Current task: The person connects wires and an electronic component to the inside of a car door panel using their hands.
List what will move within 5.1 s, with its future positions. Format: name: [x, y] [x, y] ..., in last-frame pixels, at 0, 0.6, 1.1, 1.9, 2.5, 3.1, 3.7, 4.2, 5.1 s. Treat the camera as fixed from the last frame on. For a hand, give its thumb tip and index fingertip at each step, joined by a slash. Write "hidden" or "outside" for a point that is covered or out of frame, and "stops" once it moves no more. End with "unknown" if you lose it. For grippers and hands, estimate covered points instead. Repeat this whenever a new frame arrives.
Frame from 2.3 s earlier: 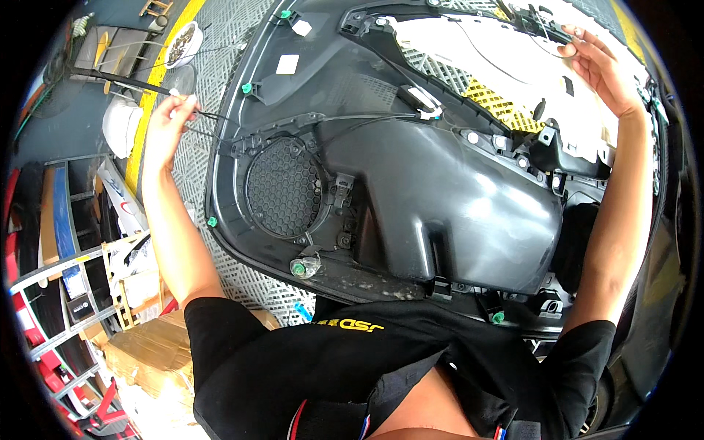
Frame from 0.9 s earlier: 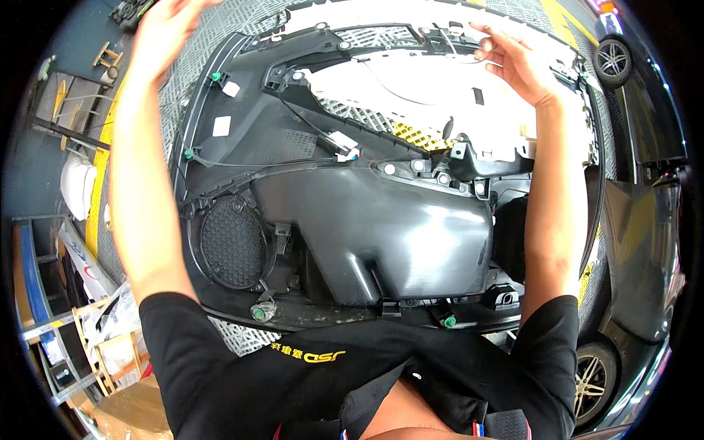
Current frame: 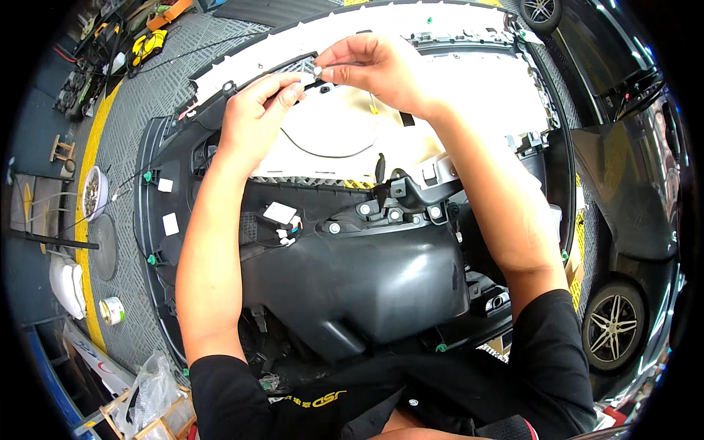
black cable with white plug and yellow tag: [301, 80] [300, 85] [310, 98] [248, 119] [248, 119] [248, 119] [248, 119] [248, 119] hidden
white-sleeved lead with connector: [322, 70] [315, 81] [325, 97] [345, 54] [331, 73] [326, 70] [323, 68] [320, 67] hidden
black cable with white plug: hidden hidden hidden hidden hidden hidden hidden [147, 260] [142, 198]
left hand: [298, 89]/[298, 79] [296, 86]/[302, 93] [308, 98]/[309, 103] [268, 122]/[269, 100] [192, 106]/[197, 94] [147, 177]/[145, 170] [156, 244]/[158, 232] [156, 266]/[142, 248] [121, 215]/[114, 162]
right hand: [324, 75]/[318, 65] [319, 86]/[313, 75] [328, 101]/[325, 92] [358, 57]/[359, 44] [337, 86]/[330, 75] [333, 78]/[327, 59] [334, 72]/[327, 57] [336, 68]/[328, 54] [340, 60]/[335, 53]

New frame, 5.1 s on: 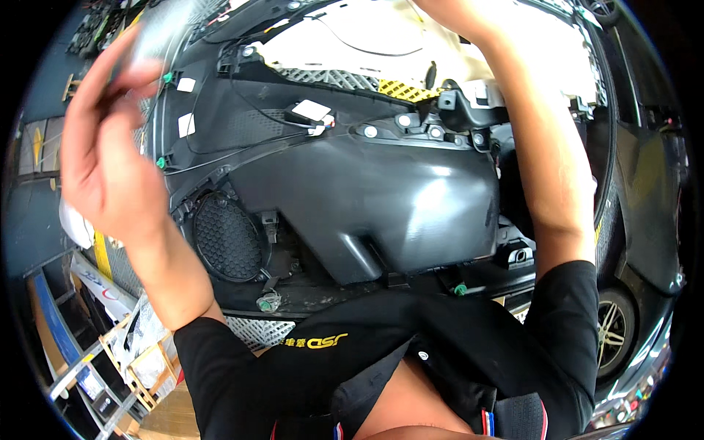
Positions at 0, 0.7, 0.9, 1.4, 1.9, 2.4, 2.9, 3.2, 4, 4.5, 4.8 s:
black cable with white plug: [148, 82] [507, 152] [492, 120] [494, 137] [484, 127] [487, 130] [483, 135] [480, 140] [477, 144] [477, 144] [480, 186]
white-sleeved lead with connector: hidden [515, 166] [515, 166] [515, 166] [499, 131] [494, 135] [493, 140] [488, 143] [486, 147] [485, 149] [482, 193]
left hand: [121, 103]/[122, 46] [468, 131]/[499, 127] [464, 127]/[490, 113] [475, 134]/[492, 120] [468, 135]/[474, 118] [473, 135]/[476, 120] [472, 130]/[468, 127] [472, 131]/[464, 132] [470, 133]/[460, 136] [469, 134]/[463, 136] [472, 181]/[468, 176]
right hand: outside outside [525, 174]/[520, 160] [551, 145]/[554, 131] [499, 140]/[494, 118] [499, 146]/[497, 130] [497, 155]/[501, 146] [494, 164]/[495, 154] [494, 165]/[495, 158] [486, 166]/[492, 152] [488, 205]/[490, 187]

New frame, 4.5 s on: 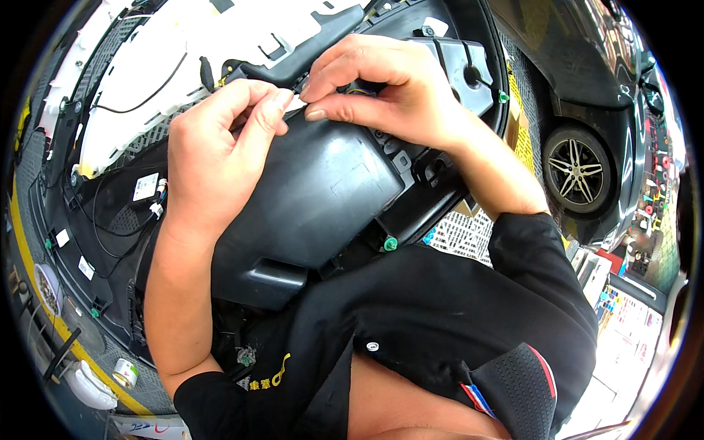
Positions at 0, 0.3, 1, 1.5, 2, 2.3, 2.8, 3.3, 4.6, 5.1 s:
black car door panel: [264, 152] [264, 152] [264, 152] [264, 152] [264, 152] [264, 152] [264, 152] [264, 152] [264, 152] [232, 128]
black cable with white plug: [292, 103] [323, 145] [221, 122] [218, 131] [218, 131] [218, 131] [225, 142] [217, 131] stops
white-sleeved lead with connector: [305, 101] [337, 148] [283, 113] [288, 112] [288, 108] [286, 107] [286, 121] [276, 110] [260, 114] [260, 114]
left hand: [281, 98]/[280, 102] [315, 144]/[308, 141] [209, 129]/[204, 117] [147, 213]/[133, 179] [158, 216]/[124, 180] [180, 158]/[179, 129] [216, 150]/[209, 136] [207, 133]/[196, 140] [60, 229]/[55, 224] [54, 251]/[46, 254]
right hand: [320, 116]/[314, 99] [349, 155]/[339, 136] [344, 96]/[336, 83] [355, 90]/[323, 81] [345, 83]/[338, 68] [342, 89]/[339, 73] [338, 104]/[335, 80] [344, 89]/[333, 76] [258, 290]/[147, 336] outside

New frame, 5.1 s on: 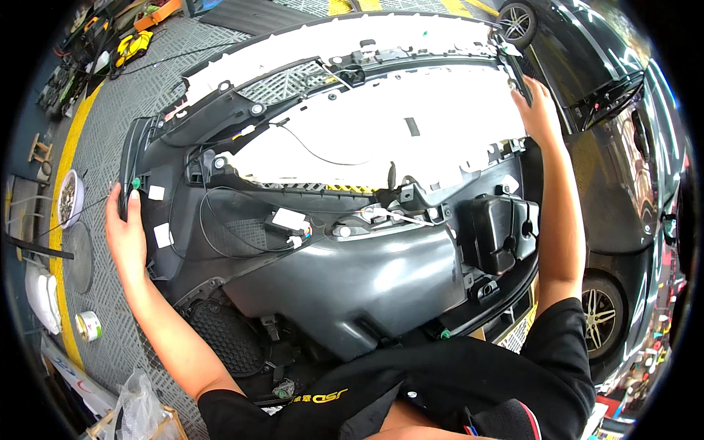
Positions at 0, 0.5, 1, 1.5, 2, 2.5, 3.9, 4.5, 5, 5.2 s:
black cable with white plug and yellow tag: [244, 132] [244, 132] [244, 132] [244, 132] [244, 132] [244, 132] [293, 94] hidden hidden hidden
white-sleeved lead with connector: [334, 75] [334, 75] [334, 75] [358, 74] [368, 80] [370, 85] [328, 90] [325, 90] hidden hidden
left hand: [131, 192]/[117, 185] [170, 178]/[157, 149] [214, 188]/[203, 158] [219, 184]/[214, 153] [221, 184]/[214, 154] unknown
right hand: [515, 91]/[525, 77] [480, 120]/[471, 94] [370, 70]/[332, 45] [347, 65]/[330, 54] [369, 74]/[362, 62] [372, 84]/[365, 76] [346, 90]/[344, 84] [349, 101]/[336, 86] [341, 102]/[340, 88] [352, 98]/[336, 81]

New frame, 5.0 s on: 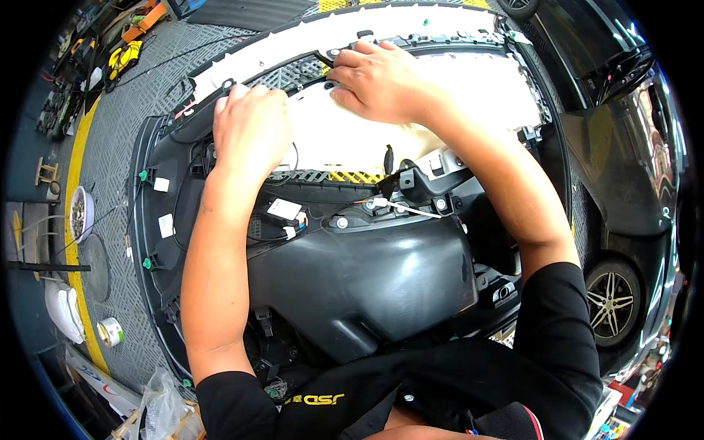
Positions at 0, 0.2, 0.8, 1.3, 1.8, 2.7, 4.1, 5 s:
left hand: [282, 104]/[275, 103] [279, 104]/[278, 99] [280, 106]/[284, 93] [285, 105]/[285, 93] [292, 104]/[289, 99] [295, 106]/[298, 92] [281, 100]/[288, 92] [289, 101]/[287, 93]
right hand: [339, 90]/[338, 76] [350, 85]/[333, 68] [386, 49]/[359, 37] [350, 55]/[339, 57] [348, 53]/[344, 54] [375, 60]/[353, 63] [369, 72]/[358, 69] [351, 71]/[350, 57]

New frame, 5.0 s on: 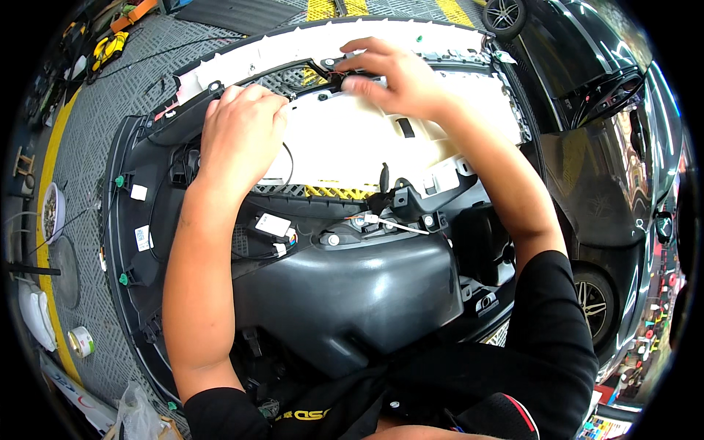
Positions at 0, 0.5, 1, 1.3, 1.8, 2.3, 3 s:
black car door panel: [339, 223] [337, 222] [316, 227] [324, 224] [322, 227] [325, 196] [356, 188]
left hand: [283, 109]/[280, 100] [240, 78]/[236, 68] [214, 65]/[206, 52] [88, 118]/[86, 109] [112, 199]/[93, 178] [98, 166]/[78, 143] [316, 107]/[315, 87]
right hand: [348, 83]/[347, 69] [356, 37]/[360, 11] [291, 28]/[313, 16] [296, 15]/[317, 7] [290, 15]/[316, 15] outside outside

